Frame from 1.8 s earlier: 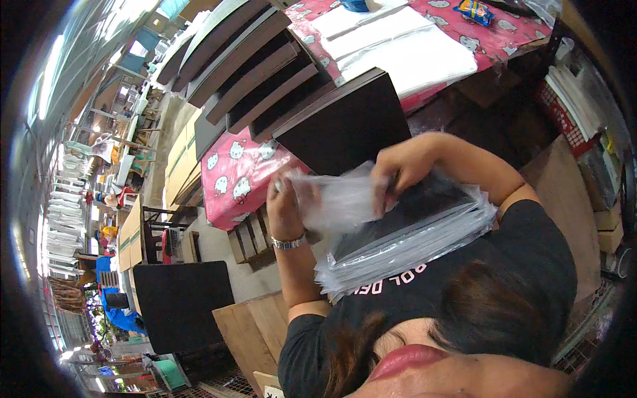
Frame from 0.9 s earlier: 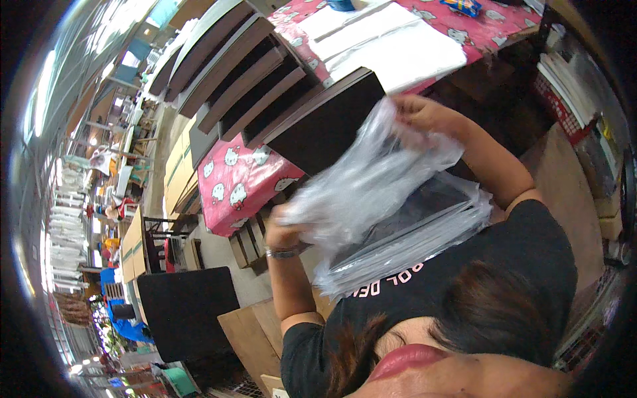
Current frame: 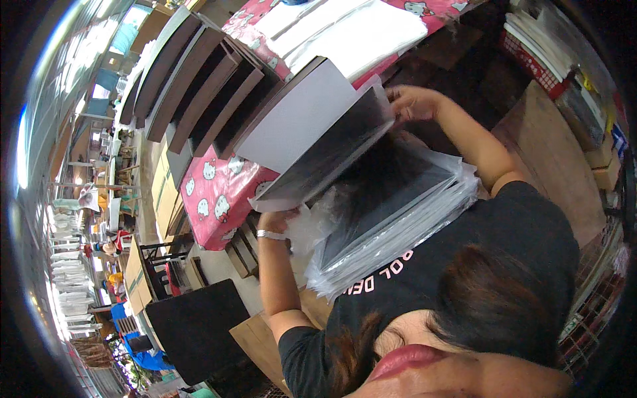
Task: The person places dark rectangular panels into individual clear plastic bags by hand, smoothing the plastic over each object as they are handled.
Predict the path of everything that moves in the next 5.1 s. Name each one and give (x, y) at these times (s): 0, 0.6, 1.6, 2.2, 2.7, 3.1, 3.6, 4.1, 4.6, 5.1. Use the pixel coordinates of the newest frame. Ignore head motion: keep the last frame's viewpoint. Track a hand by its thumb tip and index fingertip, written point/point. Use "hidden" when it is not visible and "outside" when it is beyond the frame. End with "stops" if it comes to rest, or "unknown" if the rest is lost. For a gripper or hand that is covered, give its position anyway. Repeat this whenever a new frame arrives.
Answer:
black and white rectangular panel: (326, 154) (370, 202) (364, 203) stops
clear plastic bag: (326, 154) (371, 202) (364, 203) stops
clear plastic bag: hidden (274, 228) (265, 186) (264, 233) (308, 170) (312, 173) (261, 213) (283, 193) (299, 190) (311, 186)
left hand: (292, 195)/(294, 187) (225, 238)/(221, 231) (287, 151)/(261, 137) (227, 204)/(246, 198) (298, 213)/(300, 195) (318, 213)/(317, 201) (222, 231)/(233, 216) (256, 218)/(254, 194) (271, 227)/(285, 204) (278, 214)/(289, 201)
right hand: (388, 109)/(377, 110) (384, 186)/(373, 187) (276, 129)/(277, 129) (328, 184)/(324, 185) (340, 53)/(336, 70) (346, 76)/(335, 69) (355, 121)/(347, 125) (386, 143)/(383, 142) (388, 107)/(369, 99) (395, 102)/(358, 91)

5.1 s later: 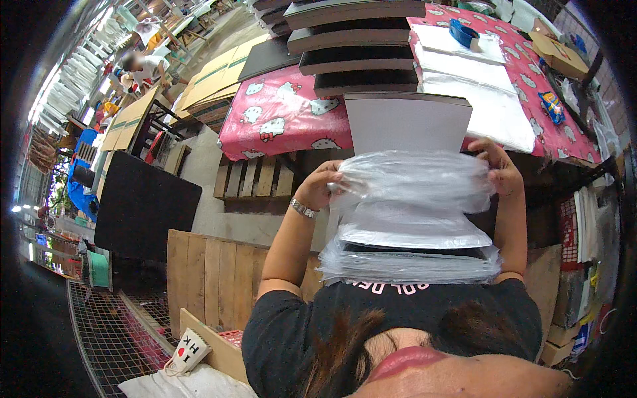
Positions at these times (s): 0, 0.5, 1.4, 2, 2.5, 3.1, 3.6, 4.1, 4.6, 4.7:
black and white rectangular panel: (406, 135) (406, 135) (404, 147) (404, 168) (414, 219) stops
clear plastic bag: (413, 181) (420, 149) (402, 116) (407, 156) (414, 219) stops
clear plastic bag: hidden hidden hidden hidden hidden (371, 181) (398, 159) (397, 163) (402, 150) (405, 153)
left hand: (335, 176)/(350, 173) (345, 152)/(355, 148) (339, 119)/(330, 100) (352, 150)/(346, 157) (360, 196)/(360, 197) (405, 174)/(416, 159) (394, 144)/(400, 129) (403, 135)/(403, 133) (395, 124)/(392, 120) (402, 121)/(397, 116)
right hand: (492, 179)/(471, 148) (493, 141)/(482, 118) (466, 126)/(461, 98) (483, 153)/(480, 139) (449, 203)/(447, 199) (408, 186)/(402, 165) (426, 120)/(429, 119) (416, 125)/(424, 121) (414, 115)/(417, 109) (408, 113)/(410, 107)

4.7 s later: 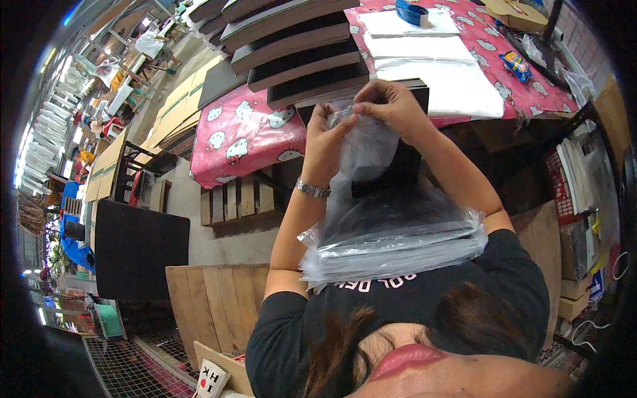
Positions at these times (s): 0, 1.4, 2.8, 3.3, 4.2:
black and white rectangular panel: (398, 159) (398, 159) (398, 159) (371, 151) (376, 209)
clear plastic bag: (363, 149) (355, 157) (345, 180) (369, 119) (377, 209)
left hand: (353, 118)/(347, 114) (366, 136)/(354, 115) (296, 182)/(312, 165) (294, 130)/(289, 118) (320, 203)/(324, 203)
right hand: (358, 109)/(359, 102) (377, 105)/(378, 109) (431, 167)/(426, 167) (431, 113)/(422, 84) (421, 184)/(418, 179)

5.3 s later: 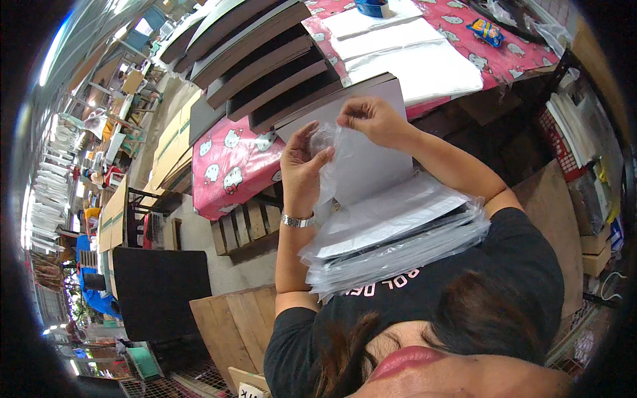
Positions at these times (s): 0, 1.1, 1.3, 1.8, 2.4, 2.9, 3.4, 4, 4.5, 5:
black and white rectangular panel: (360, 154) (360, 154) (360, 154) (360, 154) (371, 164) (387, 213) stops
clear plastic bag: (325, 159) (310, 206) (366, 182) (347, 154) (376, 170) (387, 213) stops
clear plastic bag: hidden hidden hidden hidden hidden hidden (415, 80) (426, 112) (332, 162) (352, 168)
left hand: (332, 149)/(318, 126) (287, 208)/(305, 205) (329, 236)/(337, 219) (269, 185)/(287, 159) (292, 194)/(294, 200) (329, 229)/(332, 232) (303, 189)/(306, 192) (341, 191)/(328, 153) (301, 128)/(306, 125) (333, 124)/(344, 127)
right hand: (339, 119)/(342, 121) (413, 150)/(407, 147) (425, 102)/(409, 94) (425, 115)/(408, 94) (424, 134)/(416, 127) (420, 166)/(421, 163) (406, 84)/(406, 80) (371, 183)/(360, 175) (335, 124)/(336, 116) (323, 134)/(334, 134)

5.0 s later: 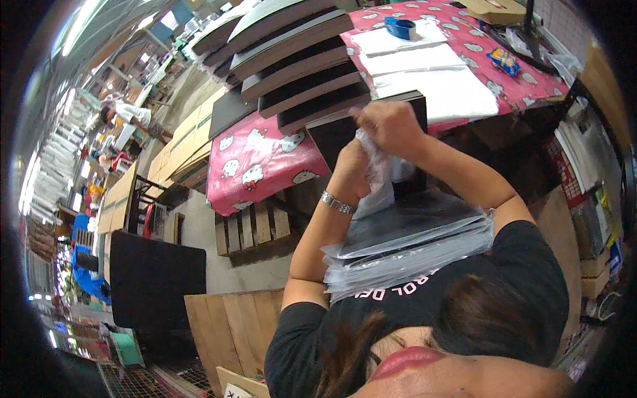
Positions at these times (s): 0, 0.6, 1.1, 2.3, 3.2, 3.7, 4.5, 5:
black and white rectangular panel: (400, 171) (400, 171) (400, 171) (400, 171) (400, 171) (400, 171) (400, 171) (380, 165)
clear plastic bag: (378, 174) (375, 151) (384, 150) (365, 164) (365, 176) (386, 175) (375, 155) (381, 164)
left hand: (364, 132)/(374, 135) (373, 135)/(371, 134) (362, 128)/(355, 125) (353, 131)/(348, 137) (333, 135)/(345, 144) (345, 234)/(355, 223) (315, 196)/(326, 183) (333, 180)/(307, 153)
right hand: (356, 138)/(366, 140) (382, 124)/(384, 123) (380, 113)/(384, 112) (371, 122)/(375, 127) (382, 157)/(384, 163) (435, 128)/(426, 134) (443, 120)/(429, 107) (443, 141)/(431, 120)

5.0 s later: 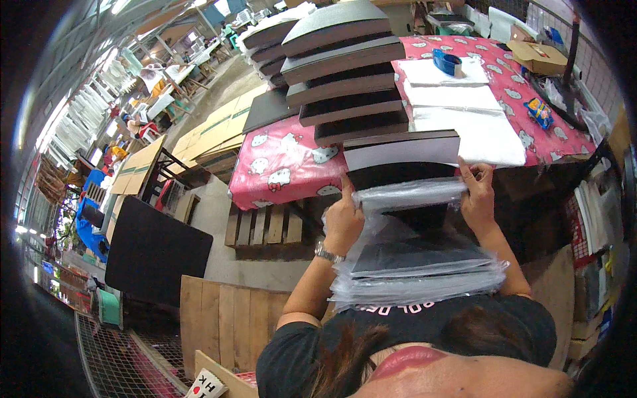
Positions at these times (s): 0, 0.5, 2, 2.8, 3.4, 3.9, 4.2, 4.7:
black and white rectangular panel: (406, 194) (409, 224) (445, 254) stops
clear plastic bag: (408, 194) (410, 222) (445, 254) stops
black and white rectangular panel: (403, 152) (403, 152) (403, 152) (403, 152) (403, 152) (403, 152) (403, 152) (409, 200)
clear plastic bag: hidden hidden (400, 184) (395, 227) (433, 208) (397, 192) (407, 171) (405, 202)
left hand: (358, 199)/(339, 168) (363, 223)/(361, 225) (403, 177)/(400, 168) (358, 237)/(363, 224) (363, 245)/(368, 229) (328, 199)/(347, 198) (340, 173)/(344, 165) (335, 197)/(336, 197)
right hand: (469, 182)/(461, 160) (465, 210)/(461, 204) (427, 132)/(422, 137) (458, 199)/(451, 194) (478, 156)/(469, 160) (453, 180)/(442, 172) (476, 158)/(466, 125) (465, 181)/(461, 170)

